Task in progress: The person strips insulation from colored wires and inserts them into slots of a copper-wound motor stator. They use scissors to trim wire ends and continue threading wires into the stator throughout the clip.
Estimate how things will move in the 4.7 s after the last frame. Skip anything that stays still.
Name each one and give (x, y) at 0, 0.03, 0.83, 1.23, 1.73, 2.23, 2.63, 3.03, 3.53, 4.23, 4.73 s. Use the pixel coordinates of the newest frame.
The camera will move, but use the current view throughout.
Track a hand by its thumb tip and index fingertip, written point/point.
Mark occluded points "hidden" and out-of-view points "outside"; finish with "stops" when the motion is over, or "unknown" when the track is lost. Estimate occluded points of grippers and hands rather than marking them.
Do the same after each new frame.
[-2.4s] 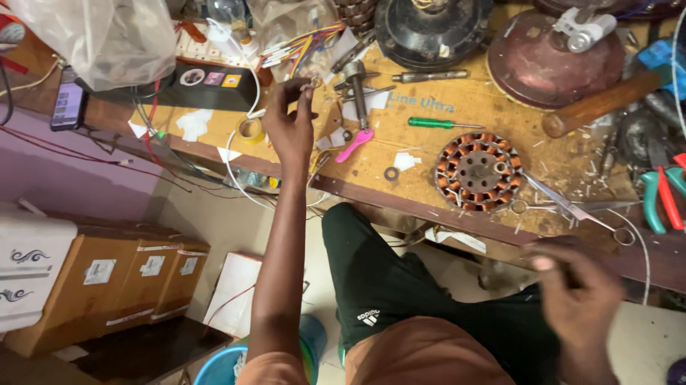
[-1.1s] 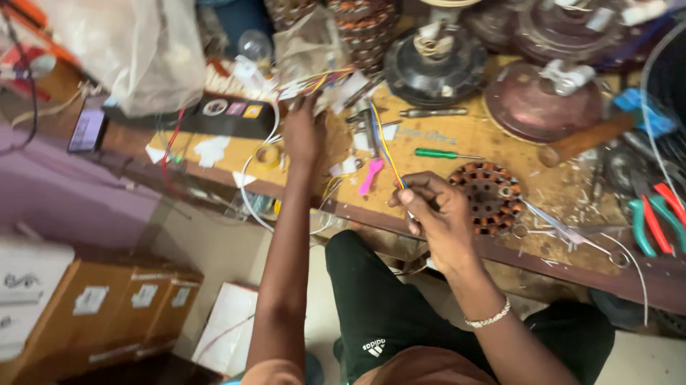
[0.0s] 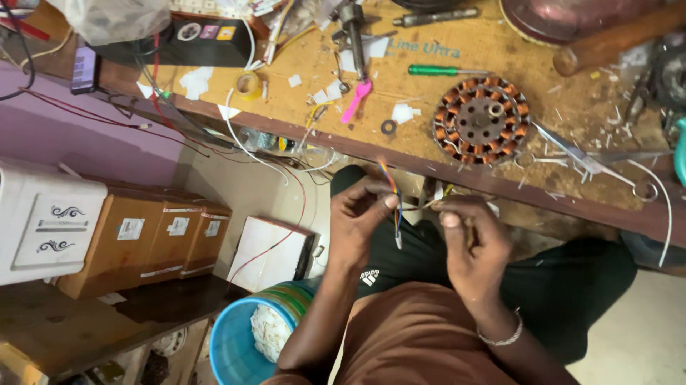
red, yellow and blue wire set with white connector: (397, 205) (399, 205) (430, 275) (401, 276) (418, 286) (397, 292) (404, 285) (428, 306) (431, 299) (422, 281) (416, 281)
left hand: (394, 203)/(393, 197) (400, 207)/(397, 200) (426, 265)/(428, 256) (361, 240)/(363, 234) (383, 275)/(377, 245) (384, 278)/(386, 270) (387, 274)/(388, 268) (401, 270)/(406, 256) (397, 247)/(400, 240) (411, 252)/(413, 250) (379, 224)/(382, 218)
right hand: (441, 213)/(436, 205) (447, 214)/(444, 206) (438, 264)/(444, 257) (463, 283)/(463, 281) (422, 266)/(422, 262) (398, 280)/(397, 279) (407, 280)/(408, 279) (426, 272)/(422, 279) (428, 262)/(423, 269) (421, 258)/(418, 261) (429, 258)/(424, 263)

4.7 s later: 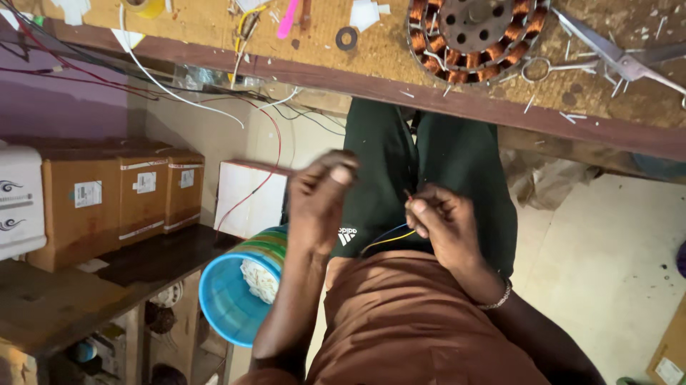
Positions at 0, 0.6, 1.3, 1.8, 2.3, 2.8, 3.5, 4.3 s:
red, yellow and blue wire set with white connector: (399, 233) (398, 228) (395, 230) (398, 200) (390, 210) (385, 223) (414, 200) (412, 188)
copper-wound motor stator: (477, 29) (477, 29) (477, 29) (477, 29) (477, 29) (477, 29) (477, 29) (493, 24)
left hand: (346, 174)/(350, 165) (395, 193)/(401, 191) (391, 205)/(394, 200) (327, 177)/(354, 180) (354, 193)/(362, 196) (374, 215)/(380, 197) (420, 210)/(427, 202) (440, 196)/(447, 185)
right hand: (413, 205)/(408, 211) (407, 202)/(404, 208) (406, 208)/(403, 211) (458, 155)/(453, 157) (399, 215)/(396, 207) (403, 216)/(399, 214) (493, 99)/(504, 81) (494, 86)/(507, 61)

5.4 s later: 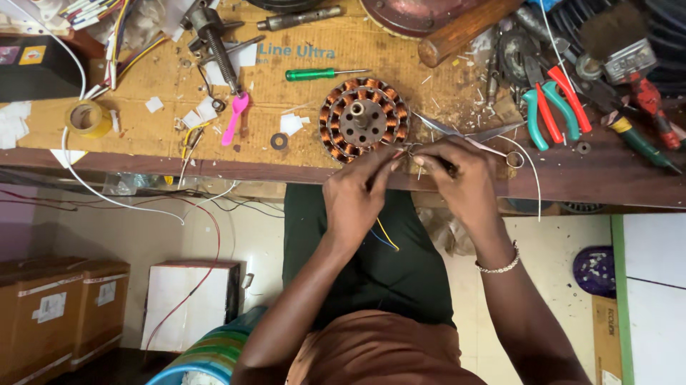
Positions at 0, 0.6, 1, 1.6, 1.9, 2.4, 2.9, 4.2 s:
steel scissors: (469, 139) (469, 139) (469, 139) (469, 139) (490, 135) (467, 138) (473, 137) (473, 137)
left hand: (392, 161)/(392, 144) (388, 162)/(404, 138) (391, 160)/(400, 144) (391, 164)/(402, 143) (389, 163)/(400, 146) (388, 166)/(396, 154) (391, 166)/(391, 158) (392, 164)/(388, 156)
right hand: (420, 158)/(420, 148) (427, 160)/(428, 157) (428, 159)/(427, 157) (421, 154)/(422, 148) (410, 130)/(413, 124) (413, 149)/(417, 141) (410, 140)/(415, 133) (404, 154)/(408, 144)

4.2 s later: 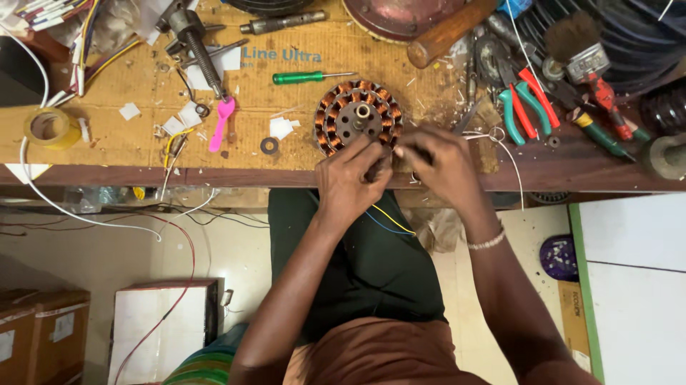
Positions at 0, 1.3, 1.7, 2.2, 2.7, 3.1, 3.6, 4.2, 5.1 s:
red, yellow and blue wire set with white connector: (377, 214) (382, 212) (383, 208) (382, 209) (383, 210) (379, 212) (376, 212) (390, 202) (387, 207)
left hand: (385, 160)/(382, 152) (389, 151)/(391, 137) (388, 154)/(389, 139) (391, 151)/(391, 138) (390, 154)/(391, 142) (388, 159)/(388, 141) (390, 151)/(391, 139) stops
right hand: (396, 149)/(399, 139) (399, 135)/(401, 129) (401, 138)/(404, 130) (404, 144)/(409, 133) (399, 136)/(402, 127) (402, 148)/(404, 143) (407, 155)/(412, 144) (402, 143)/(406, 133) (401, 150)/(403, 138)

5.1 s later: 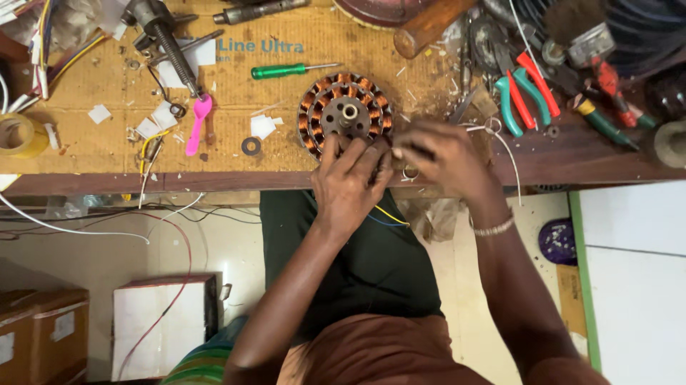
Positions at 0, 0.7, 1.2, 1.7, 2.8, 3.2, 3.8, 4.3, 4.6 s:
red, yellow and blue wire set with white connector: (377, 212) (377, 209) (378, 209) (358, 220) (358, 223) (353, 224) (351, 208) (345, 234) (368, 234)
left hand: (384, 157)/(383, 139) (383, 157)/(382, 139) (382, 153)/(381, 141) (381, 153)/(377, 143) (374, 158)/(376, 145) (373, 156)/(377, 147) (324, 170)/(323, 162) (333, 239)/(332, 224) (342, 236)/(348, 230)
right hand: (392, 148)/(394, 135) (399, 140)/(402, 131) (399, 143)/(400, 129) (397, 152)/(398, 143) (405, 156)/(398, 144) (394, 168)/(399, 140) (424, 189)/(409, 194) (365, 257)/(363, 247) (412, 240)/(412, 236)

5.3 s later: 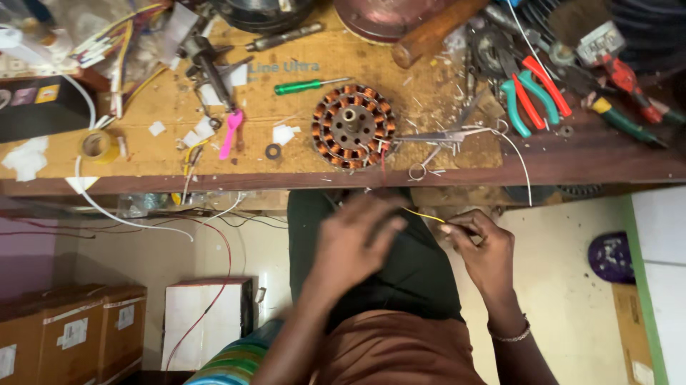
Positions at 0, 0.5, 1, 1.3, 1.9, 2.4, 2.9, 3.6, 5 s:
red, yellow and blue wire set with white connector: (409, 210) (393, 211) (398, 221) (375, 215) (309, 175) (348, 195) (362, 212) (365, 204) (375, 208)
left hand: (399, 223)/(399, 203) (427, 242)/(438, 232) (411, 238)/(418, 227) (345, 214)/(358, 217) (296, 179)/(305, 162) (348, 202)/(350, 189) (366, 223)/(373, 216) (363, 216)/(375, 209) (367, 222)/(379, 222)
right hand: (447, 224)/(451, 223) (449, 233)/(450, 234) (441, 239)/(430, 243) (471, 237)/(457, 233) (393, 154)/(373, 122) (380, 188)/(373, 181) (384, 196)/(384, 196) (450, 190)/(440, 194) (404, 198)/(400, 191)

